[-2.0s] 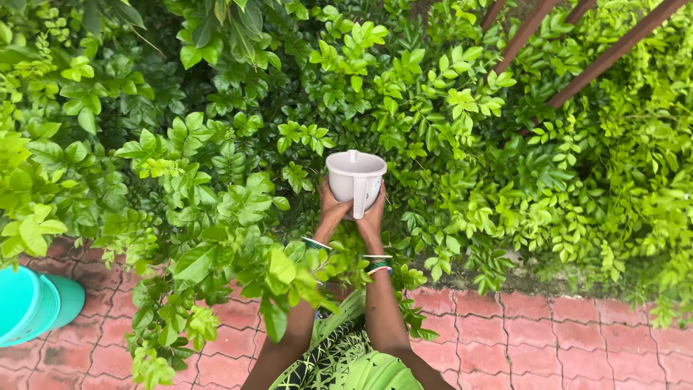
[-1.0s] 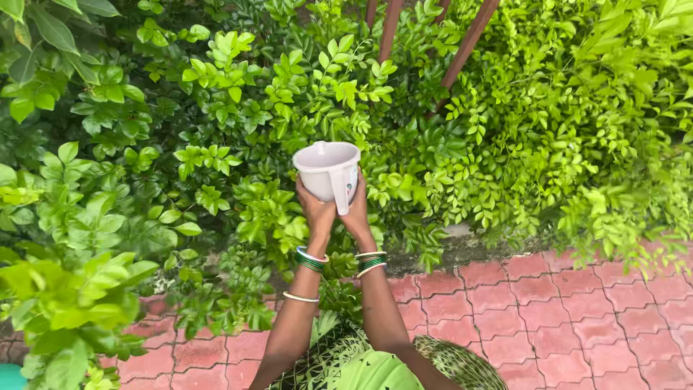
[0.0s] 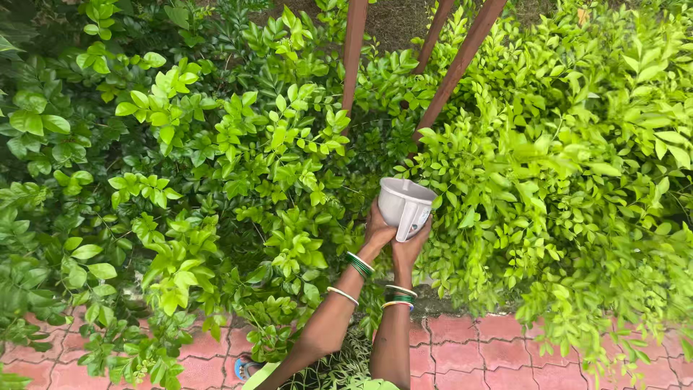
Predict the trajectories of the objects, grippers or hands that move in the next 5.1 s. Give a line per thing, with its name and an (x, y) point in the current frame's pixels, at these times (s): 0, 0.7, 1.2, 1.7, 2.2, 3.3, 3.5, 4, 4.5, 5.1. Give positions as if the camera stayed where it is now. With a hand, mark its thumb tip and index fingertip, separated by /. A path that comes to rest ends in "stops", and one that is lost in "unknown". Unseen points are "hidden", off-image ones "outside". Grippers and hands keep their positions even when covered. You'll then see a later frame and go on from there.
pale grey plastic mug: (405, 206) (213, 207) (268, 182) (332, 189) (247, 143) (308, 189) (311, 194) (228, 190) (273, 208) (353, 242)
left hand: (407, 224)/(375, 195) (234, 223)/(188, 210) (269, 206)/(242, 178) (329, 212)/(311, 180) (256, 169)/(232, 136) (300, 203)/(285, 173) (290, 196)/(293, 185) (204, 189)/(229, 181) (249, 204)/(269, 201) (332, 229)/(350, 228)
right hand: (393, 222)/(430, 211) (215, 228)/(246, 199) (252, 205)/(294, 180) (311, 207)/(358, 197) (244, 163)/(282, 150) (283, 209)/(331, 202) (281, 215)/(333, 207) (205, 232)/(261, 191) (269, 220)/(296, 208) (355, 254)/(378, 250)

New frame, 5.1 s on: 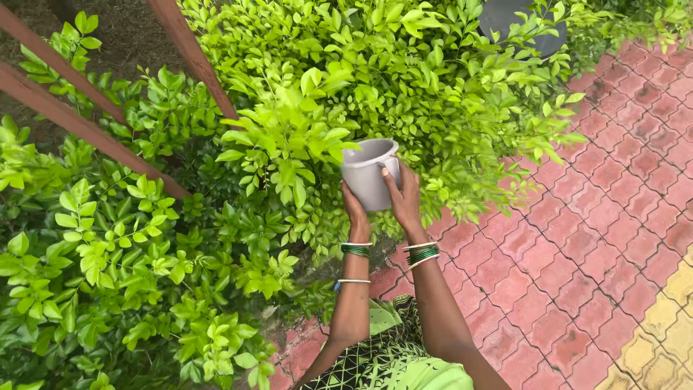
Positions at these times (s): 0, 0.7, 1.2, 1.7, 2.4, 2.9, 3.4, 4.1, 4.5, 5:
pale grey plastic mug: (370, 173) (332, 173) (393, 161) (420, 158) (343, 188) (313, 207) (372, 167) (316, 192) (294, 216) (368, 178)
left hand: (343, 181)/(355, 171) (304, 184)/(313, 169) (365, 176)/(369, 169) (395, 175)/(398, 168) (322, 219)/(325, 205) (288, 226)/(294, 210) (348, 176)/(356, 178) (295, 207)/(303, 200) (270, 233)/(278, 222) (342, 188)/(344, 184)
right hand: (385, 173)/(397, 159) (349, 164)/(356, 152) (422, 148)/(419, 147) (451, 145)/(448, 139) (370, 176)/(367, 164) (335, 196)/(332, 185) (392, 155)/(393, 152) (334, 186)/(337, 173) (314, 214)/(314, 199) (389, 173)/(393, 159)

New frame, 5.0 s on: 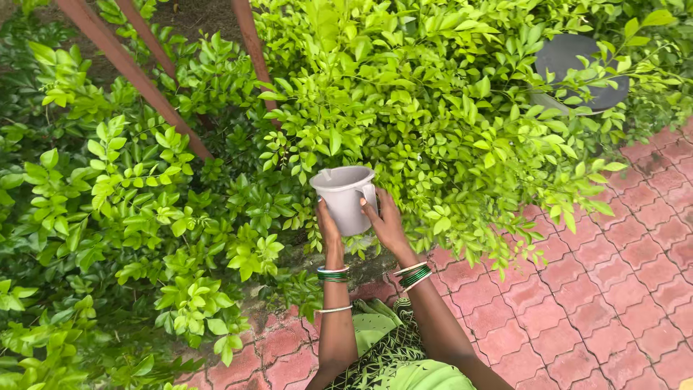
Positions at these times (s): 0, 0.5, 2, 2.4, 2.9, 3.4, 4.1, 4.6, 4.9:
pale grey plastic mug: (345, 198) (403, 192) (505, 215) (540, 218) (527, 179) (527, 150) (533, 137) (519, 124) (493, 136)
left hand: (319, 201)/(325, 197) (375, 193)/(375, 189) (469, 232)/(458, 225) (521, 230)/(500, 216) (489, 191)/(486, 183) (482, 164)/(485, 156) (489, 141)/(494, 134) (483, 130)/(487, 121) (458, 146)/(461, 135)
right hand: (362, 201)/(372, 188) (431, 201)/(440, 185) (545, 244)/(542, 223) (579, 245)/(579, 222) (566, 192)/(564, 172) (562, 163)/(565, 140) (557, 148)/(552, 137) (542, 137)/(546, 119) (524, 146)/(522, 128)

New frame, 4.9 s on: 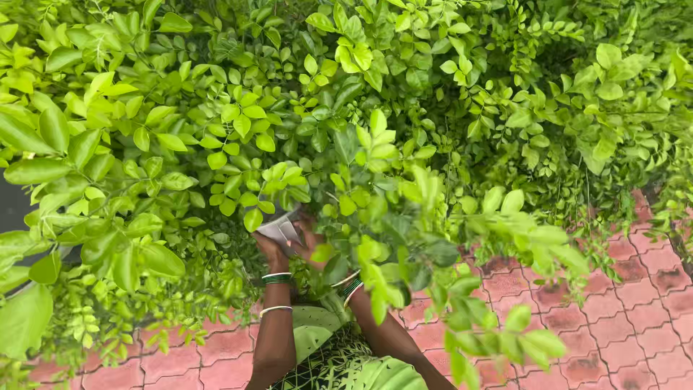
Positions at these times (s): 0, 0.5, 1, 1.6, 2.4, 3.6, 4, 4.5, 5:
pale grey plastic mug: (279, 222) (306, 227) (296, 238) (273, 249) (285, 243) (278, 247) (244, 254) (299, 254) (342, 255)
left hand: (245, 224)/(263, 210) (279, 230)/(296, 219) (267, 234)/(284, 222) (240, 246)/(246, 239) (257, 239)/(267, 231) (253, 244)/(263, 239) (218, 254)/(223, 247) (276, 240)/(288, 233) (319, 239)/(339, 232)
right hand: (294, 244)/(302, 222) (322, 247)/(331, 230) (306, 260)/(314, 238) (283, 268)/(287, 254) (296, 257)/(299, 246) (281, 271)/(291, 251) (253, 277)/(255, 257) (299, 277)/(307, 257) (345, 273)/(355, 257)

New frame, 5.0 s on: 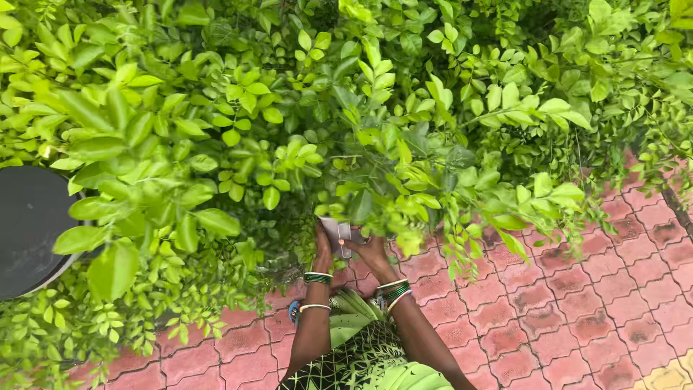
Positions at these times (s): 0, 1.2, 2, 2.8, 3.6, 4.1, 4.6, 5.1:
pale grey plastic mug: (340, 227) (370, 176) (365, 163) (378, 163) (291, 172) (343, 164) (444, 153) (390, 161)
left hand: (316, 214)/(335, 207) (334, 208)/(346, 205) (321, 169)/(329, 167) (352, 165)/(363, 164) (266, 176)/(282, 169) (315, 166)/(323, 163) (416, 148)/(413, 148) (367, 165)/(371, 164)
right hand: (343, 243)/(352, 228) (381, 213)/(385, 197) (369, 179)/(373, 167) (374, 171)/(393, 159) (288, 184)/(299, 167) (346, 176)/(359, 164) (450, 163)/(466, 152) (403, 170)/(413, 155)

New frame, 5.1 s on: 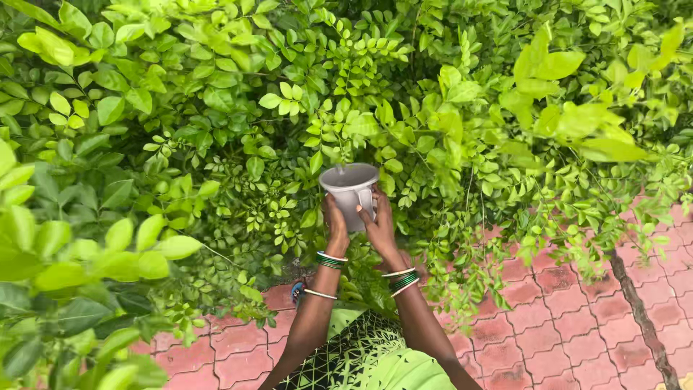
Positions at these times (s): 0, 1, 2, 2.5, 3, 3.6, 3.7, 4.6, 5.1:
pale grey plastic mug: (350, 195) (364, 218) (417, 210) (354, 199) (343, 196) (335, 193) (315, 190) (272, 213) (201, 242)
left hand: (328, 196)/(334, 193) (336, 215)/(341, 208) (390, 208)/(392, 205) (322, 205)/(325, 200) (318, 195)/(316, 188) (309, 184)/(307, 182) (287, 188)/(288, 188) (246, 211)/(251, 208) (169, 239)/(176, 229)
right hand: (358, 208)/(369, 193) (364, 239)/(377, 223) (420, 225)/(438, 214) (353, 211)/(367, 194) (342, 207)/(357, 189) (334, 205)/(349, 187) (310, 206)/(323, 186) (269, 220)/(280, 206) (188, 253)/(205, 232)

